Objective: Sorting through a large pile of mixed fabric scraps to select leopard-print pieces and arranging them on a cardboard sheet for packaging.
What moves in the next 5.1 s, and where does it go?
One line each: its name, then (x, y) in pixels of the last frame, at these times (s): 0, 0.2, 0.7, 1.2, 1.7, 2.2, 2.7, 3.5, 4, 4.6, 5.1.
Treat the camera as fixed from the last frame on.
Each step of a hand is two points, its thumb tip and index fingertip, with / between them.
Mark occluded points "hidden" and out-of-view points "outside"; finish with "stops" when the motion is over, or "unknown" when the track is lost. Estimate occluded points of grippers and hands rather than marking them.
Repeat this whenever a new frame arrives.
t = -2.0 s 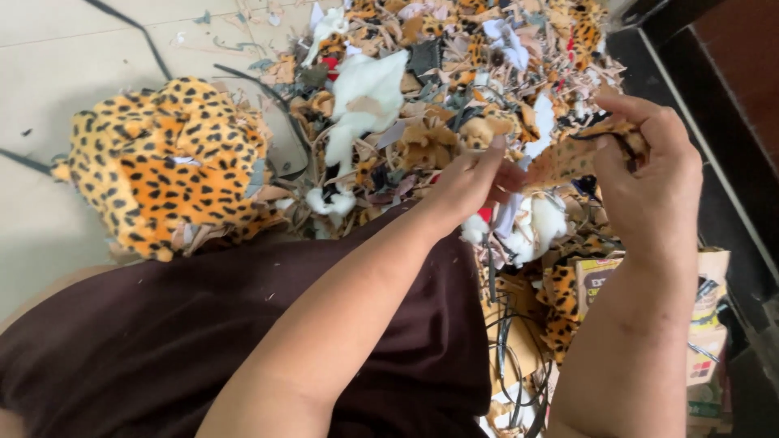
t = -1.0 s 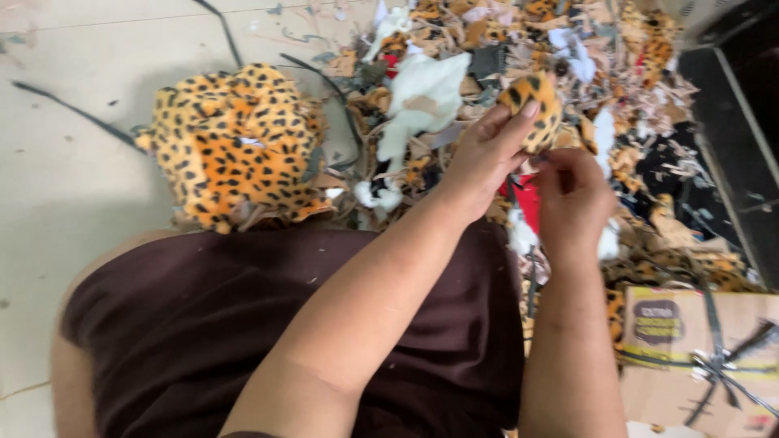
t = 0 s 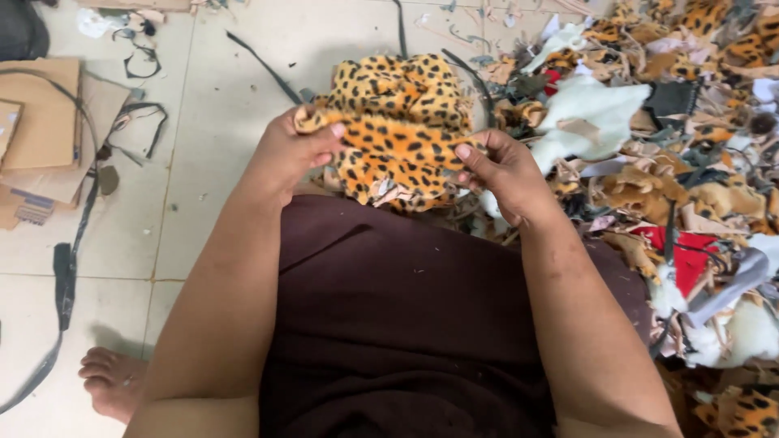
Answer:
long leopard-print fabric strip: (389, 137) (386, 163) (394, 173) (393, 179) stops
curved leopard-print fabric scrap: hidden hidden hidden hidden hidden outside (753, 199) (682, 174) (496, 128) (355, 64) (392, 116)
left hand: (348, 130)/(331, 124) (331, 163)/(326, 152) (328, 167)/(329, 166) (397, 152)/(394, 107) (402, 161)/(400, 114) (691, 236)/(712, 220) (665, 240)/(669, 206) (666, 154)/(663, 199) (500, 104)/(474, 132) (350, 60)/(354, 40) (376, 89)/(364, 77)
right hand: (461, 147)/(465, 151) (452, 161)/(456, 165) (451, 163)/(460, 156) (421, 158)/(432, 116) (413, 171)/(427, 126) (767, 221)/outside (746, 226)/(746, 221) (666, 195)/(666, 180) (552, 129)/(512, 126) (411, 71)/(397, 32) (420, 141)/(422, 137)

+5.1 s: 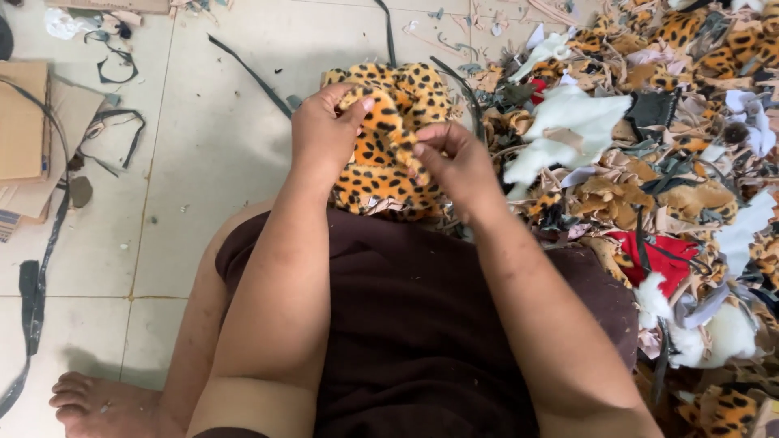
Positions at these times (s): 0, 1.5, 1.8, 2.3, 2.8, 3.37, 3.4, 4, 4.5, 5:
curved leopard-print fabric scrap: (387, 125) (424, 129) (424, 129) (424, 129) (424, 129) (424, 129) (424, 129) (424, 129) hidden hidden
handful of mixed fabric scraps: hidden (633, 211) (641, 205) outside (699, 186) (675, 179) (659, 182) (659, 182) hidden hidden
wide leopard-print fabric scrap: hidden hidden hidden hidden hidden (643, 250) (643, 250) (605, 243) (753, 202) (474, 188)
red fabric scrap: (655, 258) (655, 258) (655, 258) outside (720, 245) stops
left hand: (370, 98)/(357, 86) (413, 142)/(419, 105) (520, 183)/(528, 168) (564, 226)/(549, 168) (569, 241)/(568, 195) (617, 206)/(616, 197) (618, 207)/(617, 198) (567, 239)/(566, 227) (706, 200)/(678, 159) (449, 175)/(444, 156)
right hand: (415, 150)/(416, 146) (418, 185)/(431, 130) (609, 228)/(598, 197) outside (617, 262)/(642, 211) (716, 208)/(756, 168) (709, 213)/(763, 170) (609, 249)/(597, 238) (697, 190)/(709, 185) (488, 182)/(494, 168)

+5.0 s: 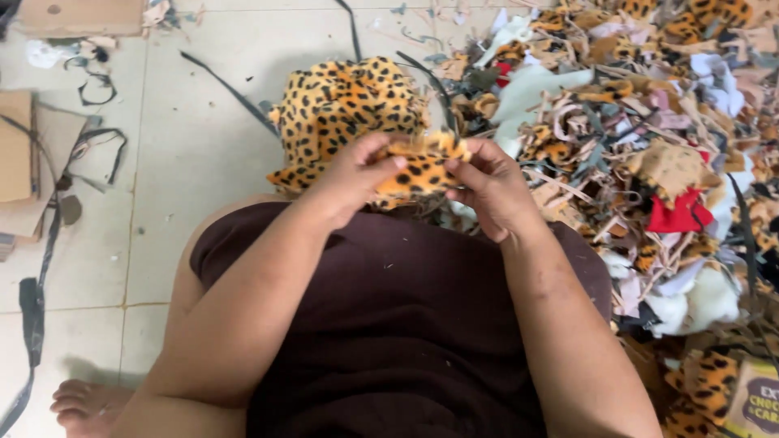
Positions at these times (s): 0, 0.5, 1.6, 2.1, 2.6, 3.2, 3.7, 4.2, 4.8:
wide leopard-print fabric scrap: (420, 168) (329, 160) (342, 163) stops
small leopard-print fabric scrap: hidden hidden hidden (639, 155) (416, 120) hidden hidden hidden hidden
left hand: (407, 160)/(403, 143) (316, 147)/(318, 134) (527, 191)/(535, 182) (571, 155)/(603, 194) (414, 127)/(410, 124) (330, 103)/(345, 73) (359, 129)/(354, 101) (463, 146)/(473, 132) (547, 171)/(548, 182)
right hand: (448, 164)/(454, 150) (363, 158)/(367, 140) (653, 190)/(675, 160) (670, 152)/(665, 146) (430, 127)/(437, 118) (387, 85)/(376, 64) (361, 134)/(363, 105) (526, 192)/(511, 174) (696, 182)/(714, 155)

